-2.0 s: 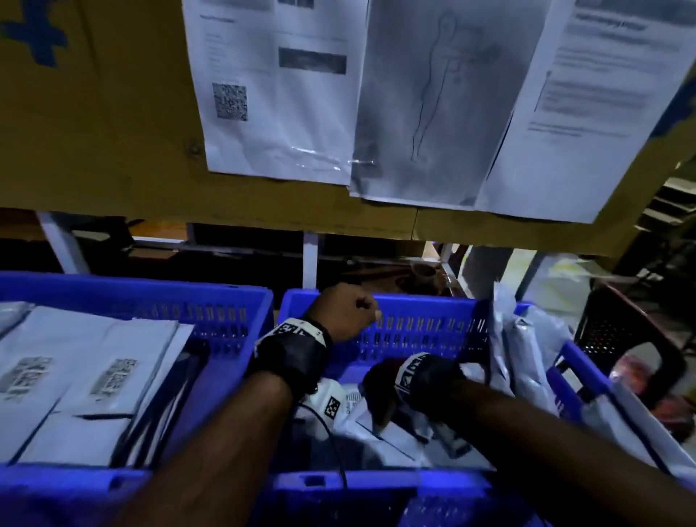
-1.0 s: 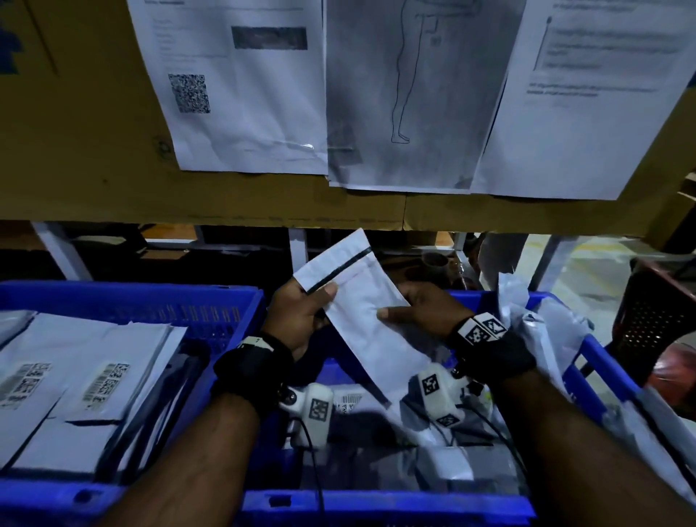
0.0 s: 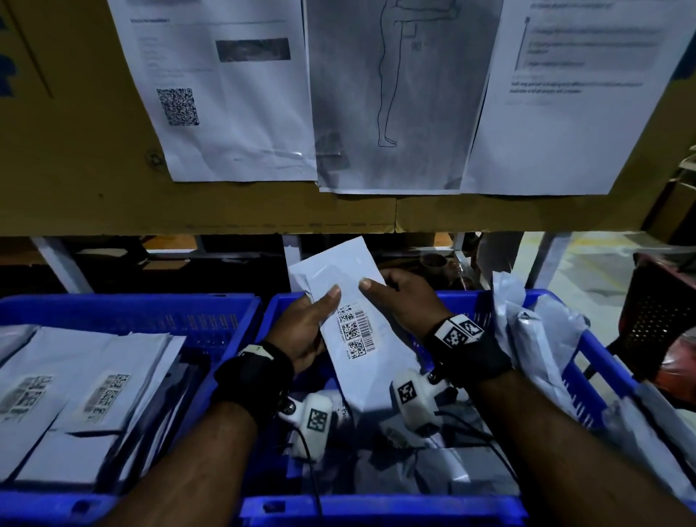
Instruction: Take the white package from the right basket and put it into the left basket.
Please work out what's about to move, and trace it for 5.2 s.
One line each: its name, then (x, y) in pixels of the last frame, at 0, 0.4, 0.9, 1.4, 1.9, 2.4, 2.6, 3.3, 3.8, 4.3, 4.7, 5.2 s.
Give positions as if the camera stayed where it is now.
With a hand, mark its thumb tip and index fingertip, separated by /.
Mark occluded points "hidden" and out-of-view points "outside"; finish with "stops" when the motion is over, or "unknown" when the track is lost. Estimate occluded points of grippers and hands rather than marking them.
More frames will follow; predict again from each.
long white mailer with barcode: (357, 331) (366, 318) (365, 318) (355, 322) (293, 264) (157, 275) (17, 294) (7, 366) (33, 399) (4, 413) (14, 421) (14, 419)
left hand: (337, 290)/(352, 285) (351, 308)/(362, 296) (334, 284)/(355, 288) (325, 286)/(326, 274) (250, 254)/(249, 242) (87, 345)/(80, 323) outside outside outside outside outside outside
right hand: (361, 282)/(363, 283) (381, 270)/(377, 275) (380, 271)/(376, 276) (369, 277)/(372, 272) (359, 278)/(351, 291) (259, 224)/(255, 238) (117, 254)/(111, 265) (68, 332)/(72, 337) (49, 382)/(113, 350) outside/(6, 380) outside/(12, 388) outside/(18, 377)

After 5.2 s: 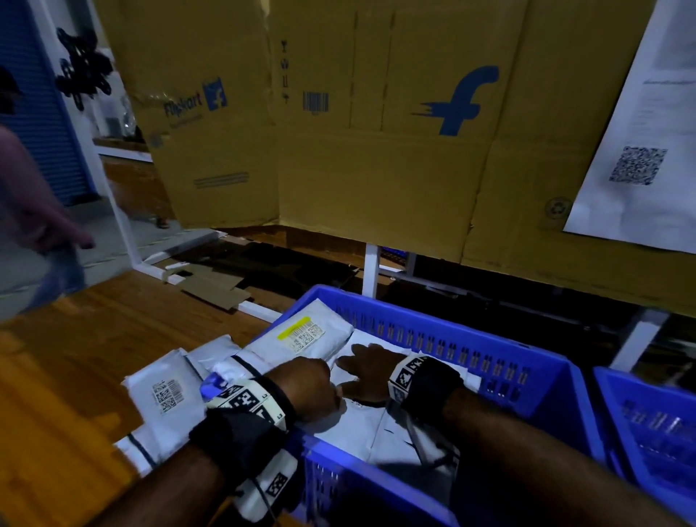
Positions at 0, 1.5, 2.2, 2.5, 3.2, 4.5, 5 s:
left hand: (341, 390)/(320, 387) (342, 347)/(330, 339) (621, 313)/(596, 316) outside outside outside outside
right hand: (330, 390)/(337, 362) (349, 357)/(355, 345) (654, 353)/(646, 340) outside outside outside outside

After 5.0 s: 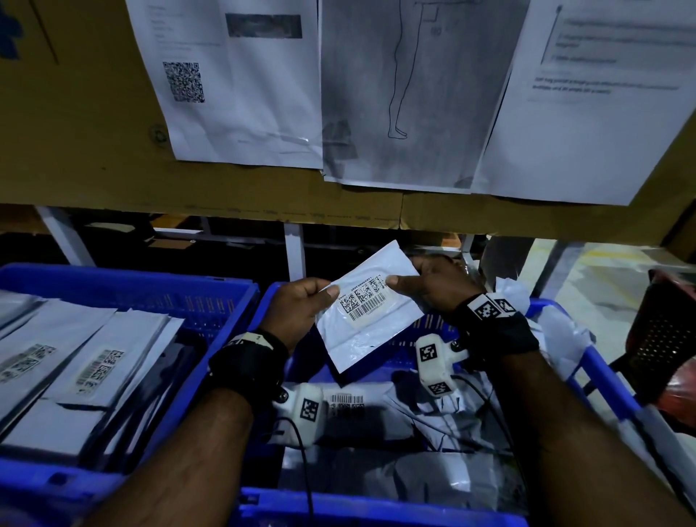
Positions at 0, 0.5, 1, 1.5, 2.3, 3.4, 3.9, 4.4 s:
small white mailer with barcode: (367, 304) (362, 278) (362, 267) (349, 275) (244, 285) hidden (76, 376) (71, 385)
left hand: (335, 291)/(340, 293) (322, 281)/(322, 286) (326, 279)/(324, 279) (318, 280)/(315, 270) (210, 308)/(219, 306) outside/(11, 355) (54, 348)/(51, 352) (65, 332)/(79, 329)
right hand: (385, 278)/(386, 278) (391, 248)/(383, 251) (354, 288)/(350, 268) (384, 271)/(394, 275) (304, 240)/(301, 250) unknown

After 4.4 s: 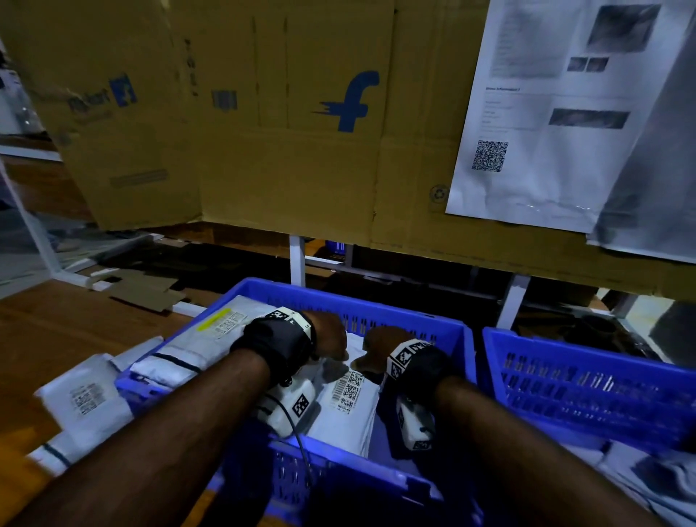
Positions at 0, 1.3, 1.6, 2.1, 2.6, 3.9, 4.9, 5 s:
plump white mailer with barcode: (550, 472) (550, 472) (550, 472) (555, 436) (575, 371) (586, 370) (611, 363) (602, 345)
left hand: (345, 348)/(340, 345) (644, 339)/(629, 341) (579, 381)/(576, 391) (553, 378)/(552, 384) (555, 326)/(554, 320) (591, 342)/(571, 330) (578, 329)/(566, 321) (567, 316)/(555, 307)
right hand: (350, 363)/(368, 355) (613, 373)/(608, 361) (576, 450)/(560, 427) (582, 445)/(576, 435) (601, 398)/(578, 377) (616, 399)/(580, 379) (653, 357)/(644, 344) (664, 336)/(653, 327)

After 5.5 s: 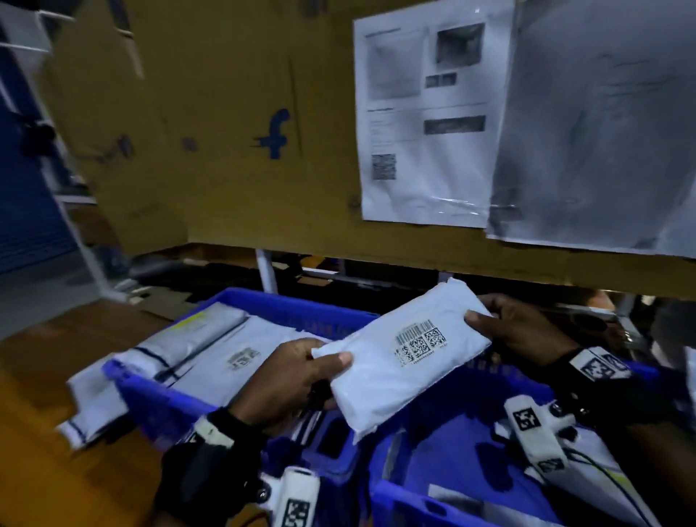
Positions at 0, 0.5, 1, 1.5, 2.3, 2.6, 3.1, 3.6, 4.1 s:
plump white mailer with barcode: (405, 353) (247, 307) (231, 354) (223, 361) (244, 346) stops
crumpled white mailer with black stripe: (560, 446) (560, 446) (560, 446) (560, 446) (560, 446) (560, 446) (560, 446) (554, 429) (538, 367)
left hand: (349, 356)/(347, 367) (185, 331)/(180, 347) (178, 358)/(187, 358) (192, 374)/(208, 356) (224, 324)/(227, 314) (309, 300)/(303, 301) (509, 334)/(491, 343) (510, 396)/(503, 389) (531, 393)/(538, 368)
right hand: (465, 311)/(460, 309) (297, 261)/(304, 268) (278, 315)/(281, 316) (221, 352)/(246, 327) (244, 313)/(263, 304) (335, 302)/(348, 302) (528, 369)/(537, 367) (548, 437)/(555, 430) (540, 342)/(538, 353)

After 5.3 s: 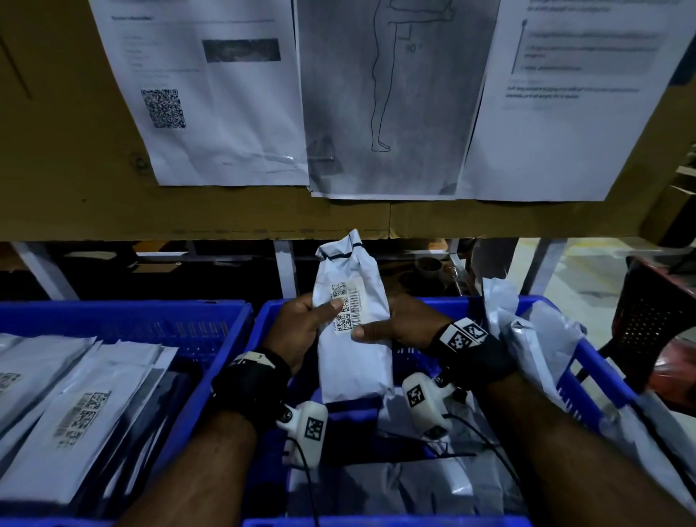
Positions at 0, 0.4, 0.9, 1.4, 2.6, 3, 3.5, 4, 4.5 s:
crumpled white mailer with black stripe: (352, 322) (351, 328) (332, 274) (201, 302) (71, 416) (46, 430) (36, 425) stops
left hand: (338, 302)/(348, 299) (340, 303)/(343, 297) (298, 283)/(301, 269) (83, 309)/(95, 325) outside/(19, 387) (1, 426)/(16, 387) outside (69, 334)/(74, 327) (349, 302)/(348, 302)
right hand: (350, 334)/(346, 313) (350, 337)/(346, 318) (375, 279)/(368, 262) (250, 267)/(242, 255) (109, 338)/(114, 339) (33, 427)/(79, 355) (21, 441)/(67, 351) (94, 311)/(123, 302) (365, 330)/(374, 312)

